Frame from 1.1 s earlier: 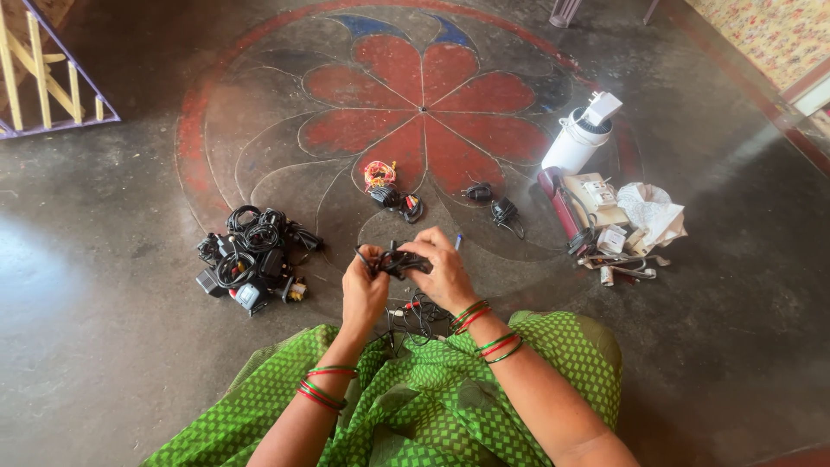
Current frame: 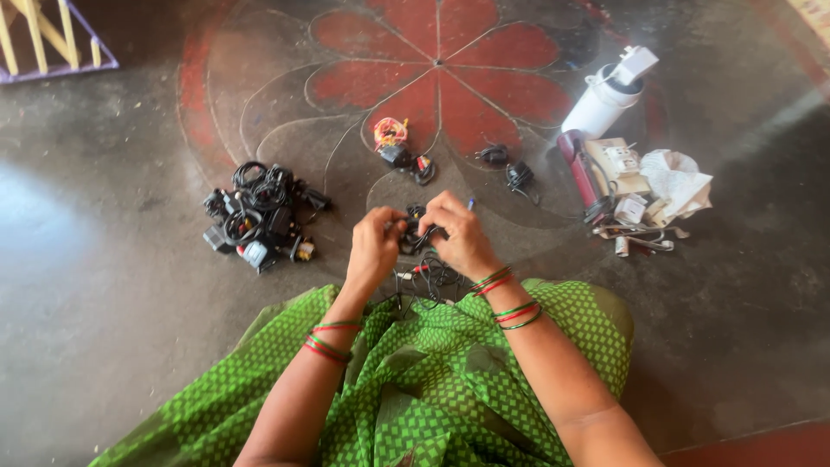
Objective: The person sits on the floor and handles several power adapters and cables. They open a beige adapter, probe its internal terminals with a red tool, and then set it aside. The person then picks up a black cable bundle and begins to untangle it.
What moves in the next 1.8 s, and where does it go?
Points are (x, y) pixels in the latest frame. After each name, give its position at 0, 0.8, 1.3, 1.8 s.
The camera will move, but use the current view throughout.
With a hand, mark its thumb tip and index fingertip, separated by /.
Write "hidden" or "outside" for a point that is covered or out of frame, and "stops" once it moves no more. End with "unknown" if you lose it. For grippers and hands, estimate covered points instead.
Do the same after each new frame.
black coiled cable bundle: (418, 233) (452, 205) (436, 207) (429, 193)
left hand: (399, 222)/(400, 216) (374, 194)/(386, 197) (434, 232)/(419, 224) (430, 220)/(425, 217)
right hand: (431, 231)/(425, 229) (463, 193)/(469, 184) (445, 206)/(447, 189) (444, 208)/(441, 188)

